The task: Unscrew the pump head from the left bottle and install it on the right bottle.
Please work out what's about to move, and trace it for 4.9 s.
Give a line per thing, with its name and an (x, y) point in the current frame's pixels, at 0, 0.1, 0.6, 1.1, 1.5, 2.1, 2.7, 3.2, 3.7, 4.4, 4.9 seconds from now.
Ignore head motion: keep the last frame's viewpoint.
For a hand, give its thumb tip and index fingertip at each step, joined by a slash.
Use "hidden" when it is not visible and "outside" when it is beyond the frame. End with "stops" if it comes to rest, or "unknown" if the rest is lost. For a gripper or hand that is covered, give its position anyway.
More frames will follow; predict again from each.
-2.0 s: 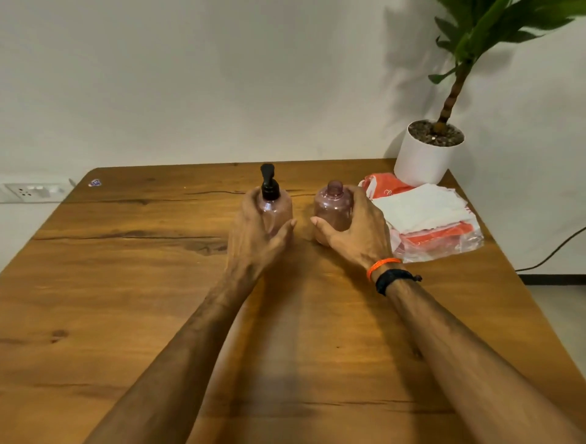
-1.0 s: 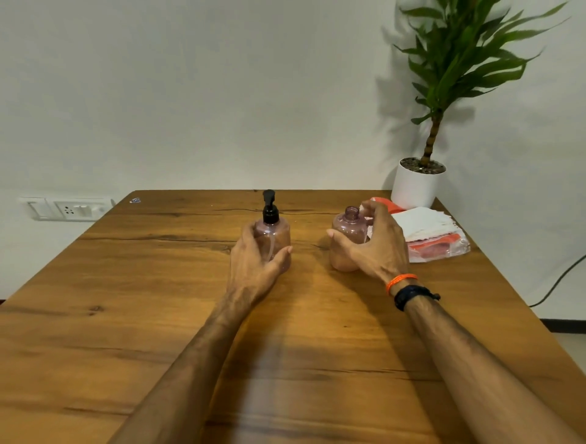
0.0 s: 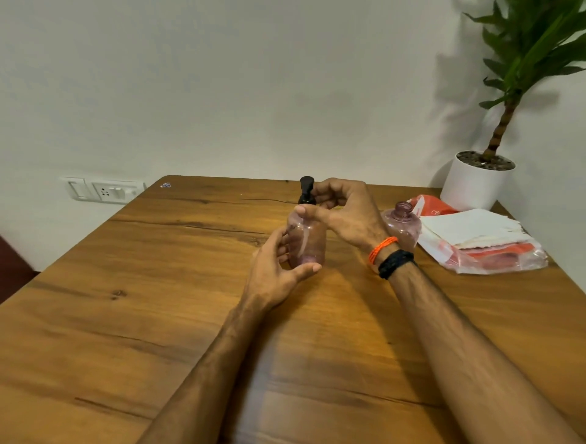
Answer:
black pump head with tube: (307, 194) (307, 193) (307, 197) (308, 196) (307, 197) (308, 194) (307, 193) (308, 193) (308, 193) (309, 194) (321, 159)
right hand: (296, 208)/(308, 192) (297, 210)/(307, 192) (303, 209)/(300, 192) (297, 209)/(300, 192) (297, 212)/(299, 194) (289, 211)/(302, 194) (295, 206)/(304, 188) (296, 206)/(303, 182) (292, 205)/(303, 181) (292, 210)/(302, 195) (310, 174)/(314, 153)

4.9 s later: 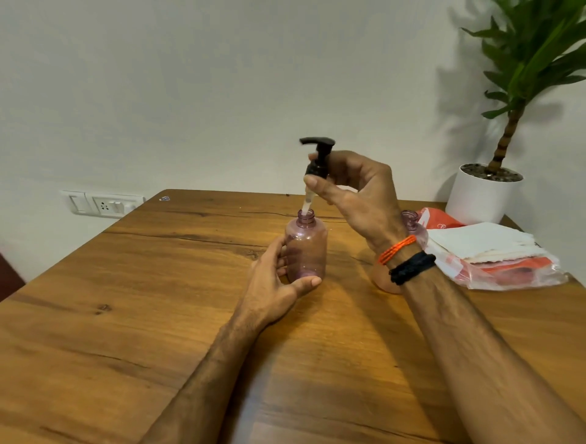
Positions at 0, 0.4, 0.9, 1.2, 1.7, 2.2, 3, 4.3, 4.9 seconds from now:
black pump head with tube: (319, 164) (317, 165) (408, 95) (471, 90) (466, 101) (413, 186) (408, 203) stops
left hand: (322, 281)/(297, 233) (323, 280)/(297, 233) (329, 265)/(274, 210) (425, 250)/(376, 193) (429, 272)/(387, 228) (430, 270)/(385, 227) (425, 271)/(383, 225) stops
right hand: (308, 179)/(312, 157) (305, 176)/(313, 158) (389, 106)/(396, 95) (452, 103)/(459, 87) (449, 113)/(457, 98) (401, 204)/(402, 189) (407, 227)/(406, 205) (414, 218)/(411, 200) (405, 220)/(407, 202)

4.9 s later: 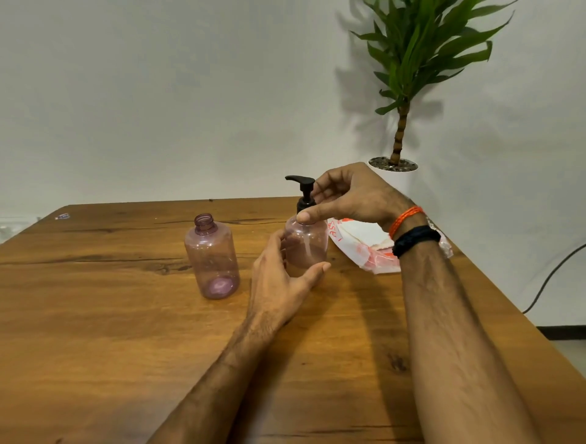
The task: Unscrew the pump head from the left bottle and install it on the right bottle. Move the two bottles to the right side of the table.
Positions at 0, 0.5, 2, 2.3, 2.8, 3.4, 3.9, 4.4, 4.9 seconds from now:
translucent purple bottle with liquid: (305, 249) (306, 249) (306, 250) (307, 250) (306, 249) (308, 248) (307, 251) (308, 251) (301, 236)
left hand: (329, 263)/(293, 225) (330, 263)/(291, 225) (330, 264)/(291, 225) (330, 264)/(293, 226) (330, 262)/(292, 224) (332, 262)/(292, 227) (334, 265)/(295, 228) (313, 291)/(280, 241) (298, 273)/(273, 235)
right hand: (301, 216)/(306, 198) (306, 216)/(304, 195) (303, 221)/(306, 204) (308, 221)/(300, 202) (297, 219)/(310, 204) (298, 220)/(304, 201) (295, 220)/(307, 201) (330, 281)/(325, 243) (320, 258)/(315, 240)

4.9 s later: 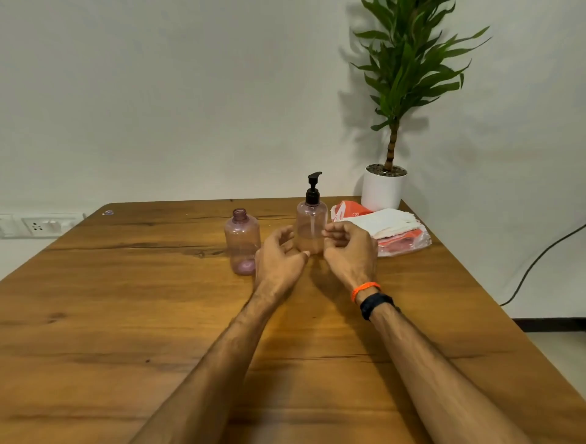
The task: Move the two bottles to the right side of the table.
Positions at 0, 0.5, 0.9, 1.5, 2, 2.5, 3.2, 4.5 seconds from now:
translucent purple bottle: (243, 244) (243, 244) (241, 239) (353, 235) (427, 249) stops
translucent purple bottle with liquid: (311, 228) (311, 228) (311, 228) (311, 228) (311, 228) (311, 228) (311, 228) (325, 253)
black pump head with tube: (312, 190) (312, 190) (312, 190) (312, 190) (312, 190) (312, 190) (312, 190) (320, 210)
left hand: (310, 253)/(291, 225) (209, 283)/(196, 263) (206, 288)/(199, 278) (304, 273)/(295, 261) (365, 280)/(356, 270) (364, 280)/(354, 270) (273, 269)/(261, 260) (271, 270)/(262, 260)
right hand: (327, 243)/(323, 229) (236, 257)/(264, 224) (223, 254)/(255, 226) (332, 250)/(363, 223) (406, 259)/(440, 237) (415, 244)/(458, 228) (309, 228)/(334, 198) (312, 233)/(315, 182)

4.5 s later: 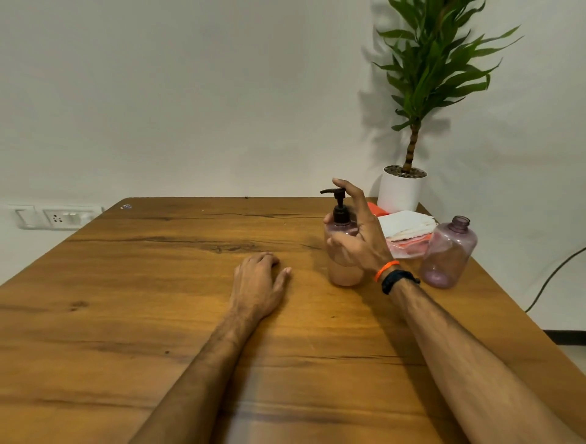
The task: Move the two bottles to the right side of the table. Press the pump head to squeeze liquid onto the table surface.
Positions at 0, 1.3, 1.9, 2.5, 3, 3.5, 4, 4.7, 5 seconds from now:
translucent purple bottle with liquid: (344, 252) (382, 273) (381, 273) (378, 275) (365, 286) (350, 266) (344, 259) (309, 222) (306, 219)
black pump head with tube: (341, 209) (364, 228) (361, 231) (359, 235) (335, 252) (351, 218) (347, 217) (309, 187) (307, 184)
left hand: (289, 267)/(279, 258) (209, 271)/(199, 264) stops
right hand: (332, 231)/(337, 179) (365, 256)/(349, 205) (363, 254)/(346, 209) (357, 260)/(341, 212) (336, 273)/(315, 230) (336, 246)/(349, 186) (324, 261)/(356, 210) (292, 234)/(319, 214) (294, 235)/(326, 215)

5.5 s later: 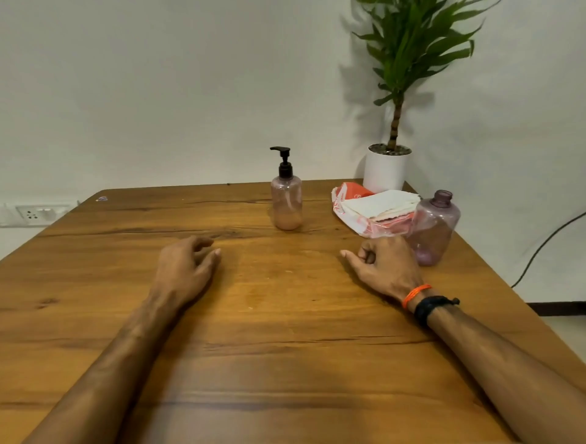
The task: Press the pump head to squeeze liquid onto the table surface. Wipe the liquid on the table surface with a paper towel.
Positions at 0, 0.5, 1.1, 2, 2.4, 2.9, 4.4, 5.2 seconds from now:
white paper towel: (383, 203) (383, 203) (388, 201) (383, 198) (386, 198) (386, 189) (276, 250) (251, 251)
left hand: (218, 253)/(213, 241) (347, 209)/(342, 207) (367, 203)/(337, 204) (354, 198)/(336, 193) (357, 201)/(351, 189) (358, 190)/(355, 189) (261, 239)/(249, 235) (198, 271)/(195, 260)
right hand: (342, 250)/(362, 267) (364, 259)/(384, 274) (361, 256)/(382, 271) (360, 256)/(381, 271) (360, 256)/(383, 271) (360, 256)/(383, 271) (273, 242)/(279, 238) (270, 253)/(263, 244)

